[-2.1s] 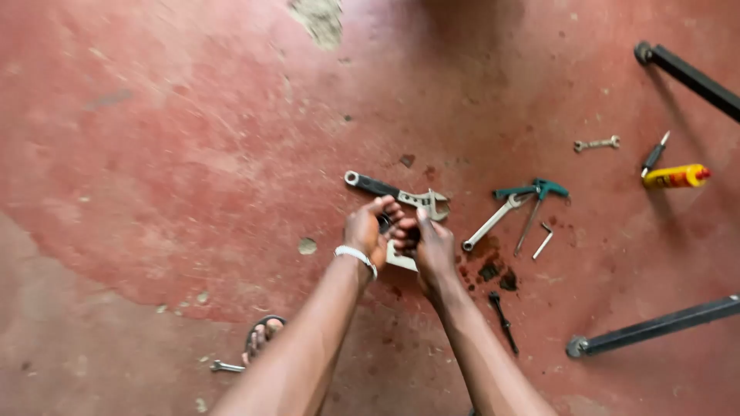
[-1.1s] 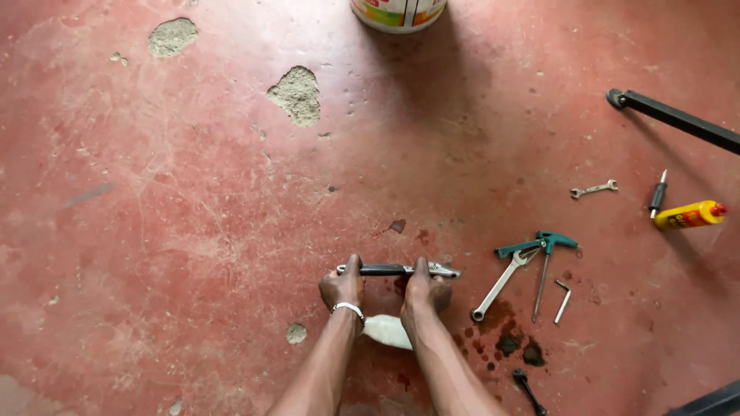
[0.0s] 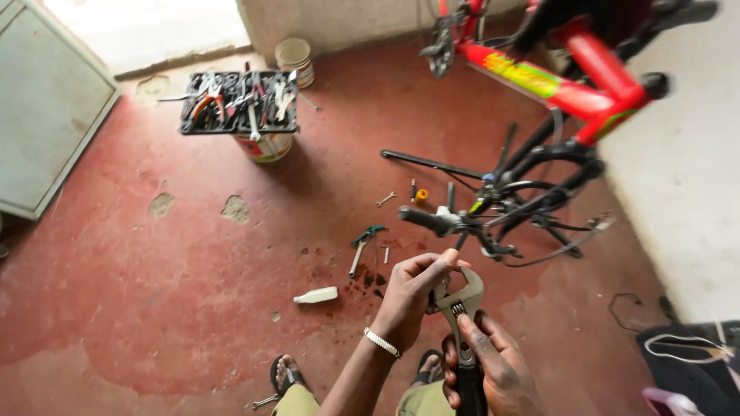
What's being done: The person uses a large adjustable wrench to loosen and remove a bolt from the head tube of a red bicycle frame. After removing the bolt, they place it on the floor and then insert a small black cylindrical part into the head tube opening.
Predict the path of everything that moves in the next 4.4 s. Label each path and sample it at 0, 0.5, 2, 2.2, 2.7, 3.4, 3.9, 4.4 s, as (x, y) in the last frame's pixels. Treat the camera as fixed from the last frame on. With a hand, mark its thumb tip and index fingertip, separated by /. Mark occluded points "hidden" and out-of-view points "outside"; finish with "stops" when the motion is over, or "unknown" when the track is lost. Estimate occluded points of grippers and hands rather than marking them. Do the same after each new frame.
large adjustable wrench with black handle: (467, 356) (486, 345) (461, 139) (462, 128) (429, 82) (461, 112) (445, 117) (434, 58)
black headset nut: (656, 86) (656, 86) outside outside outside outside outside outside
left hand: (455, 251)/(469, 273) (459, 238)/(474, 263) (461, 140)/(453, 146) (454, 142)/(445, 144) (441, 139)/(432, 141) (439, 149)/(439, 159) (438, 145)/(436, 157) (423, 139)/(430, 155)
right hand: (463, 318)/(451, 321) (479, 297)/(468, 316) (484, 116)/(468, 119) (484, 110)/(464, 114) (474, 83)/(456, 86) (486, 103)/(460, 111) (481, 106)/(457, 115) (473, 72)/(459, 67)

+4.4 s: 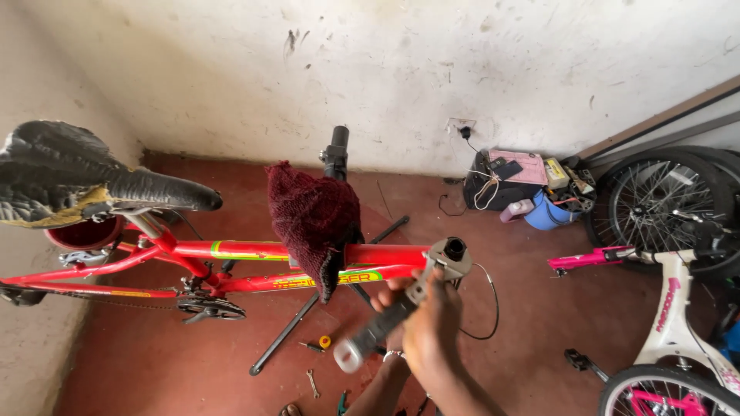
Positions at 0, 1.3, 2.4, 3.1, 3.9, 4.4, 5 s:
large adjustable wrench with black handle: (406, 303) (521, 295) (474, 311) (470, 321) (479, 314) (436, 324) (528, 294)
left hand: (424, 311)/(432, 304) (446, 302)/(436, 303) (439, 310)/(431, 312) (440, 310)/(431, 313) (438, 309)/(432, 308) (424, 308)/(424, 318) (446, 311)/(433, 309)
right hand: (439, 267)/(416, 274) (485, 263)/(498, 286) (459, 265)/(456, 289) (463, 276)/(446, 293) (462, 266)/(457, 291) (445, 281)/(429, 294) (485, 263)/(483, 292)

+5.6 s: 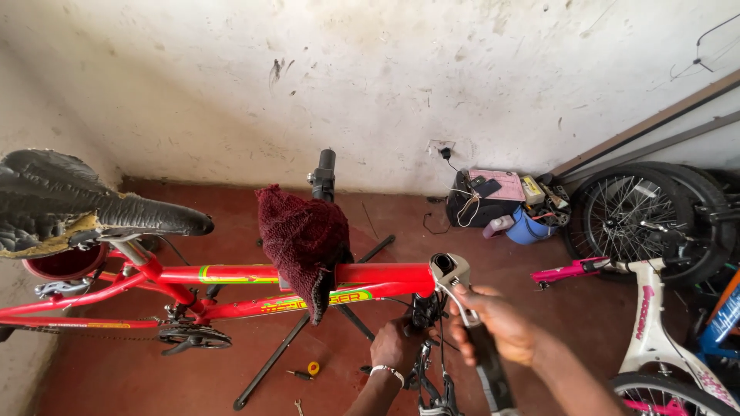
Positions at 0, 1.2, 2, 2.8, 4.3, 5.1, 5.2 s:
large adjustable wrench with black handle: (475, 328) (513, 301) (412, 321) (486, 353) (442, 347) (456, 332) (463, 340)
maroon knitted cloth: (303, 244) (303, 244) (303, 244) (312, 229) (385, 283) (409, 299) (415, 301)
left hand: (434, 329)/(422, 333) (435, 328)/(423, 332) (395, 342)/(400, 342) (324, 243)/(278, 265) (382, 265)/(377, 304) (439, 319)/(431, 353) (452, 337)/(413, 364)
right hand: (454, 288)/(455, 313) (475, 278)/(475, 304) (437, 281)/(417, 297) (485, 311)/(470, 330) (449, 310)/(422, 282) (458, 275)/(436, 293) (459, 293)/(425, 319)

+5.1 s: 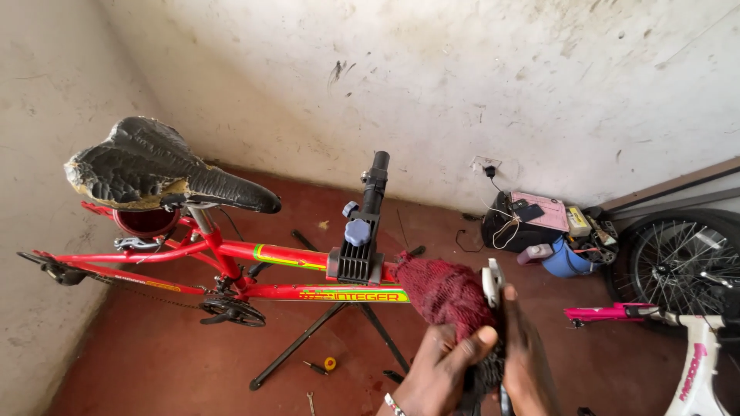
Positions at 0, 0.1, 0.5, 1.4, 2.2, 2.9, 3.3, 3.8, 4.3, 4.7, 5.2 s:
large adjustable wrench with black handle: (501, 347) (507, 355) (478, 380) (530, 370) (557, 327) (521, 351) (548, 349) (529, 353) (440, 321) (491, 356) (544, 339)
maroon knitted cloth: (453, 306) (460, 310) (435, 293) (359, 238) stops
left hand: (494, 327)/(480, 360) (506, 347)/(462, 367) (455, 284)/(443, 313) (344, 237)/(325, 259) (474, 321)/(461, 317) (459, 318)/(456, 317) (456, 319)/(454, 312) (459, 319)/(456, 315) (424, 308)/(416, 315) (452, 320)/(457, 313) (457, 318)/(454, 313)
right hand: (512, 290)/(482, 305) (510, 307)/(468, 329) (458, 386)/(465, 357) (520, 328)/(498, 345) (520, 293)/(509, 320) (510, 310)/(496, 334) (521, 306)/(514, 337) (512, 309)/(502, 335) (472, 294)/(447, 302) (494, 310)/(469, 326) (514, 295)/(507, 326)

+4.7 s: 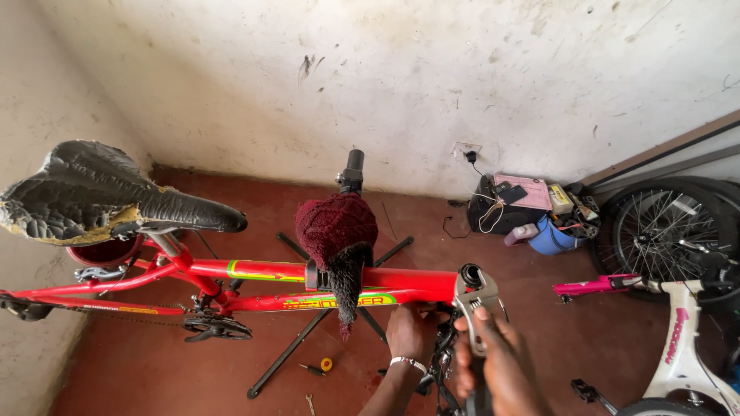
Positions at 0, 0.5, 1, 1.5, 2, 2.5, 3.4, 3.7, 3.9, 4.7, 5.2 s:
large adjustable wrench with black handle: (479, 356) (530, 334) (472, 343) (470, 346) (461, 342) (453, 335) (467, 344) (464, 345) (463, 344) (460, 342) (458, 337)
left hand: (440, 317)/(445, 309) (443, 316)/(441, 311) (441, 313)/(443, 309) (437, 314)/(442, 309) (431, 309)/(439, 310) (437, 311)/(440, 319) (440, 311)/(443, 310) (436, 312)/(442, 312) (434, 310)/(438, 313) (438, 310)/(439, 312) (432, 304)/(438, 313)
right hand: (479, 309)/(455, 326) (498, 291)/(493, 323) (478, 298)/(458, 320) (476, 302)/(459, 319) (470, 300)/(451, 316) (468, 293)/(446, 307) (472, 295)/(455, 323) (471, 292)/(452, 320) (475, 295)/(446, 315) (468, 296)/(452, 315) (467, 292)/(449, 310)

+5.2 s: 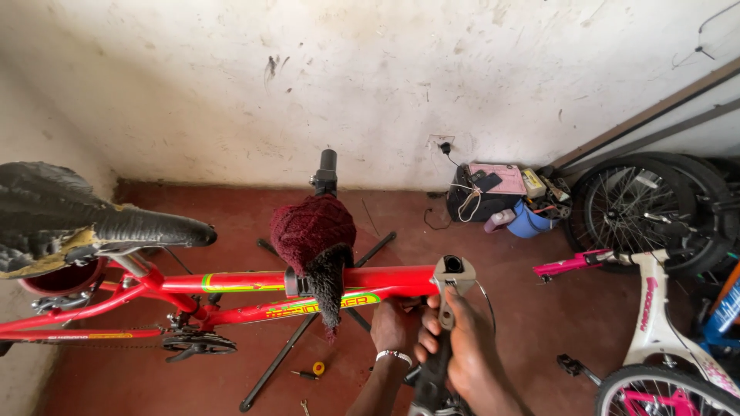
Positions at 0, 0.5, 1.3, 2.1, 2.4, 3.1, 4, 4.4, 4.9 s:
large adjustable wrench with black handle: (442, 333) (502, 332) (537, 306) (526, 314) (532, 311) (518, 330) (426, 339) (445, 348) (398, 310)
left hand: (415, 301)/(421, 310) (426, 311)/(421, 313) (433, 317)/(426, 307) (429, 314)/(423, 306) (428, 315)/(424, 307) (427, 313)/(424, 314) (383, 369)/(391, 351) (416, 312)/(426, 314) (382, 298)/(384, 274)
right hand: (447, 287)/(431, 306) (473, 292)/(465, 319) (499, 284)/(504, 311) (485, 277)/(498, 313) (488, 277)/(506, 307) (478, 286)/(493, 320) (452, 290)/(431, 311) (460, 302)/(436, 320) (433, 291)/(408, 295)

